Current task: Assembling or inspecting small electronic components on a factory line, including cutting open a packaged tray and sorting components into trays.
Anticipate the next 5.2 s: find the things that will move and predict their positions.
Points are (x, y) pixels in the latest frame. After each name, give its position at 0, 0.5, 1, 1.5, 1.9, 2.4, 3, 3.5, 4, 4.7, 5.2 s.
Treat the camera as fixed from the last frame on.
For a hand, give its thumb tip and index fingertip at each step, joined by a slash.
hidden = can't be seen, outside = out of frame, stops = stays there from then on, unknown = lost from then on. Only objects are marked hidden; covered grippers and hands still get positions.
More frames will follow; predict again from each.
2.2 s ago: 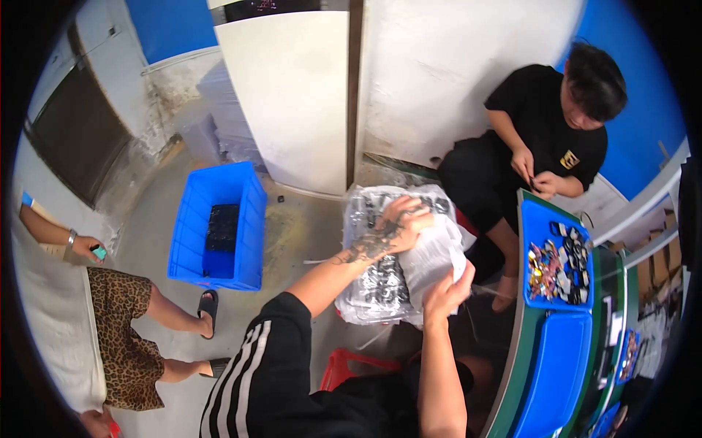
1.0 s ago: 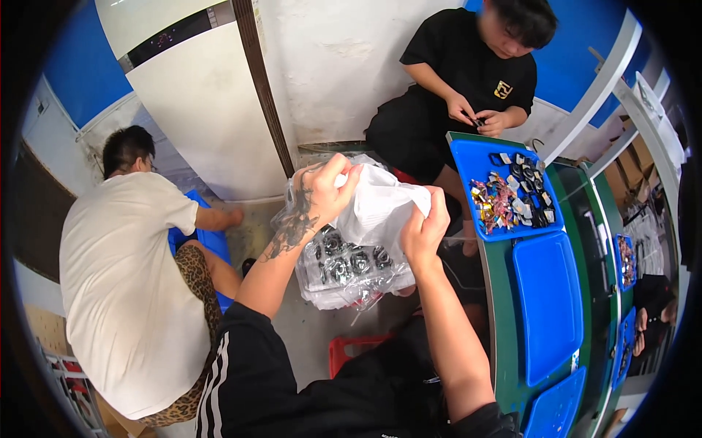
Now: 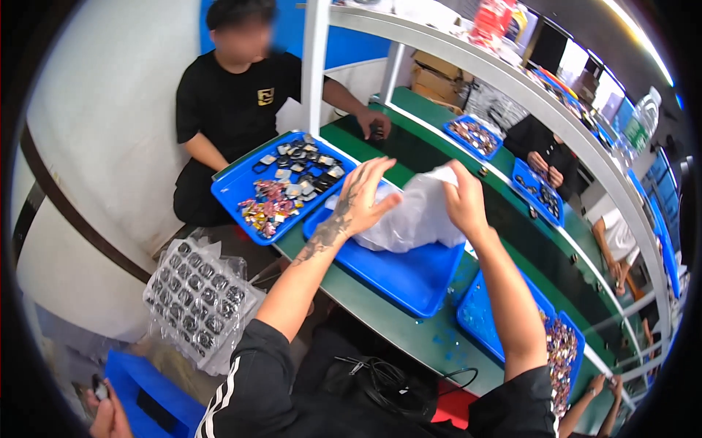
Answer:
white foam sheet: (411, 216) (391, 227) (427, 256) (405, 272) (396, 274) (384, 263) (390, 205) (400, 207) (399, 206) (419, 159) (348, 249)
left hand: (403, 195)/(394, 174) (418, 215)/(420, 206) (396, 296)/(405, 287) (393, 320)/(409, 286) (346, 277)/(349, 259) (347, 180)/(344, 157) (421, 127)/(418, 126) (366, 174)/(360, 172) (399, 145)/(398, 151) (408, 293)/(404, 255) (299, 264)/(320, 242)
right hand: (446, 183)/(442, 175) (475, 198)/(475, 192) (445, 229)/(441, 214) (373, 213)/(376, 204) (378, 189)/(373, 188) (367, 163)/(363, 168) (402, 201)/(412, 160) (417, 186)/(410, 174) (423, 194)/(420, 171) (446, 110)/(436, 103) (351, 287)/(340, 228)

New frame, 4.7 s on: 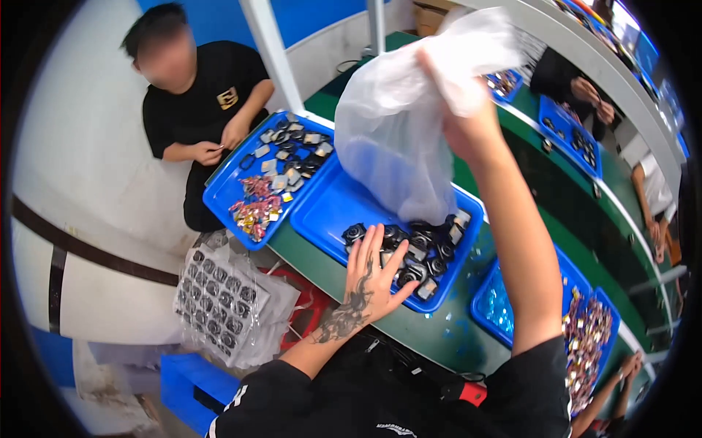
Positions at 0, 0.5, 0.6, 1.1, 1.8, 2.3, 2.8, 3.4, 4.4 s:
white foam sheet: (406, 126) (327, 256) (250, 307) (194, 420) (253, 400) stops
clear plastic blister tray: (223, 301) (223, 301) (223, 301) (223, 301) (225, 307) (205, 324) (206, 411) (225, 408) (225, 408)
blue plastic crate: (201, 392) (201, 392) (201, 392) (201, 392) (205, 397) (227, 400) stops
left hand: (415, 285)/(406, 243) (276, 281)/(293, 254) (285, 338)/(244, 300) (214, 417)/(214, 435) (267, 398)/(259, 406) (247, 380)/(252, 370) (243, 432)/(243, 431) (237, 367)/(228, 358) (228, 347)/(224, 345)
right hand: (417, 59)/(404, 52) (343, 290)/(312, 236) (326, 345)/(253, 303) (296, 319)/(266, 310) (271, 285)/(285, 265) (255, 291)/(259, 281) (255, 337)/(256, 334) (277, 278)/(282, 279) (280, 283)/(283, 280)

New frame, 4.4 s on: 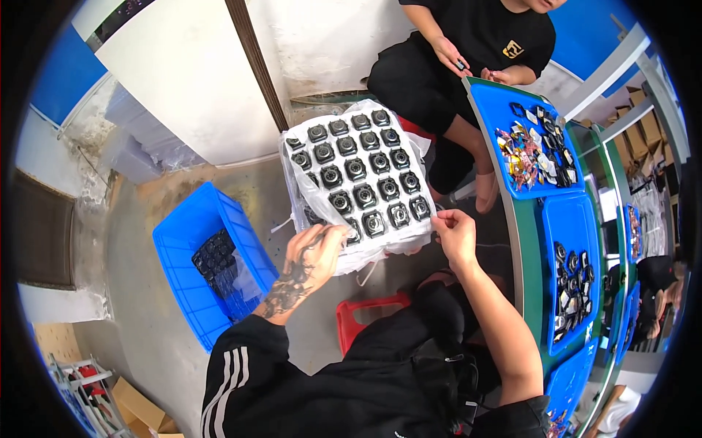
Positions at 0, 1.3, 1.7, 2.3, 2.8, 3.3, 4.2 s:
white foam sheet: (354, 177) (357, 172) (362, 171) (370, 171) (372, 173) (366, 169) (360, 176)
left hand: (339, 239)/(341, 233) (370, 213)/(370, 211) (394, 203)/(395, 201) (401, 221)/(398, 219) (393, 216)/(389, 212) (392, 229)/(389, 226) (300, 192)/(281, 185)
right hand: (433, 219)/(436, 219) (432, 204)/(429, 199) (432, 219)/(433, 214) (436, 215)/(436, 219) (431, 229)/(437, 212) (430, 207)/(422, 202) (414, 179)/(426, 192)

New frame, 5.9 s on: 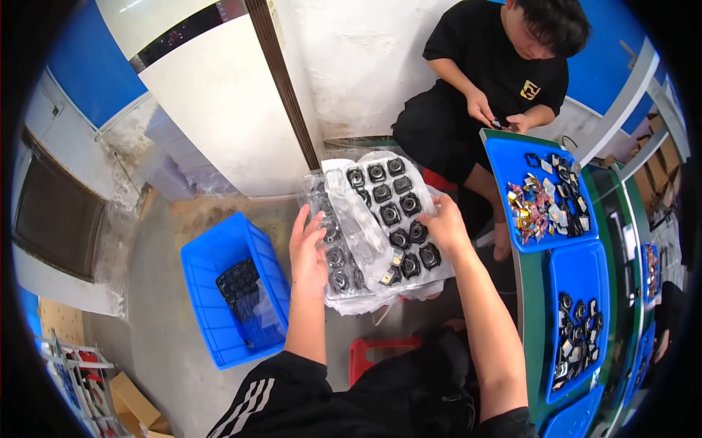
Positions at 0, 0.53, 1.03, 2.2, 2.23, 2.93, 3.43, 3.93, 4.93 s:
white foam sheet: (378, 224) (378, 223) (382, 225) (378, 219) (377, 219) (364, 208) (366, 207) (357, 209) (365, 203)
clear plastic blister tray: (362, 235) (361, 234) (359, 235) (356, 241) (355, 240) (353, 241) (348, 240) (333, 241) (354, 235)
left hand: (323, 234)/(305, 206) (334, 239)/(307, 204) (330, 249)/(306, 208) (336, 260)/(305, 236) (337, 260)/(305, 236) (340, 242)/(313, 230) (312, 253)/(315, 228) (413, 298)/(430, 294) (388, 351)/(387, 341)
right hand: (419, 220)/(425, 206) (412, 205)/(420, 194) (416, 207)/(428, 192) (403, 183)/(405, 167) (404, 184)/(404, 166) (364, 212)/(370, 183) (359, 265)/(359, 189) (356, 249)/(351, 190) (400, 240)/(382, 202)

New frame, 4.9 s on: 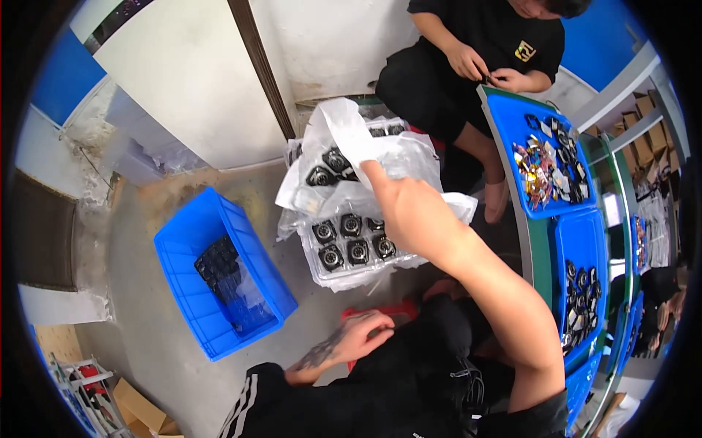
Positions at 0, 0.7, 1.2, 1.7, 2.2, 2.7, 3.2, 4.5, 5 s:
white foam sheet: (356, 164) (373, 161) (387, 147) (421, 142) (612, 200) (646, 228) (650, 239) (234, 35) (222, 284)
clear plastic blister tray: (346, 203) (371, 205) (388, 198) (462, 197) (622, 229) (635, 274) (647, 267) (219, 223) (239, 313)
left hand: (389, 326)/(387, 315) (347, 203)/(357, 162) (352, 193)/(357, 152) (381, 176)/(404, 131) (605, 185)/(633, 183) (642, 235)/(651, 242) (636, 247)/(642, 247) (134, 283)/(130, 271) (211, 319)/(211, 318)
right hand: (399, 206)/(376, 163) (403, 201)/(371, 172) (420, 189)/(373, 165) (487, 181)/(435, 146) (621, 237)/(628, 206) (622, 264)/(630, 248) (641, 255)/(628, 251) (637, 254)/(647, 239) (617, 290)/(627, 268)

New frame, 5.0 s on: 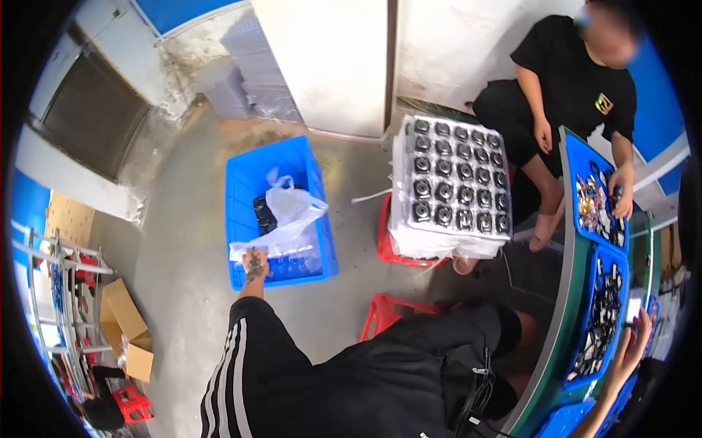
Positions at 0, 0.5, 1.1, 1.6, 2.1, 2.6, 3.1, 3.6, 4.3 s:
clear plastic blister tray: (291, 254) (307, 257) stops
left hand: (257, 253)/(257, 253) (309, 265)/(312, 260) (480, 313)/(476, 312) (382, 156)/(378, 159) (401, 181)/(395, 178) (399, 187)/(395, 173) (410, 181)/(398, 163) (415, 180)/(412, 155) (418, 182)/(414, 152)
right hand: (631, 330)/(643, 311) (521, 420)/(533, 404) outside (526, 306)/(520, 294) (497, 200)/(503, 203) (501, 200)/(506, 194) (498, 195)/(506, 193) (495, 195)/(504, 186) (494, 191)/(504, 179)

